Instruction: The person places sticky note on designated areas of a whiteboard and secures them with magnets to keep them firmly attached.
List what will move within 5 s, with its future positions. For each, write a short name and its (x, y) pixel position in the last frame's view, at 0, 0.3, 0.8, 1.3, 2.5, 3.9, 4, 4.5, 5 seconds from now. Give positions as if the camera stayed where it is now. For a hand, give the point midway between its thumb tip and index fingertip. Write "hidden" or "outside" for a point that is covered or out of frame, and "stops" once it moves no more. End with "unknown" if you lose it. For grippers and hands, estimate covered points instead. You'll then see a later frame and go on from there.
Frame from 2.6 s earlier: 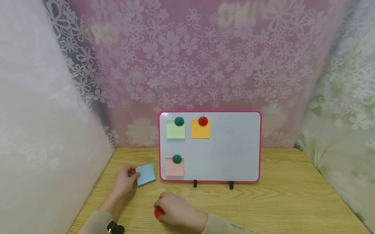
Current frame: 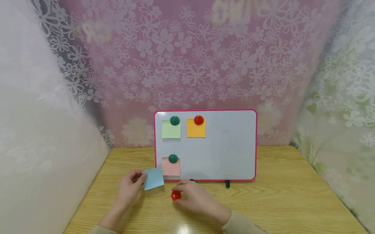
blue sticky note: (153, 179) (159, 180) (166, 179) (174, 179) (187, 177) (191, 168) stops
round red magnet: (176, 196) (180, 194) (187, 190) (193, 187) (208, 178) (201, 164) (200, 164) (199, 162) (198, 161)
left hand: (151, 173) (157, 173) (164, 173) (172, 173) (185, 170) (192, 162) stops
right hand: (178, 196) (182, 194) (189, 190) (195, 187) (210, 179) (202, 166) (201, 165) (200, 163) (199, 162)

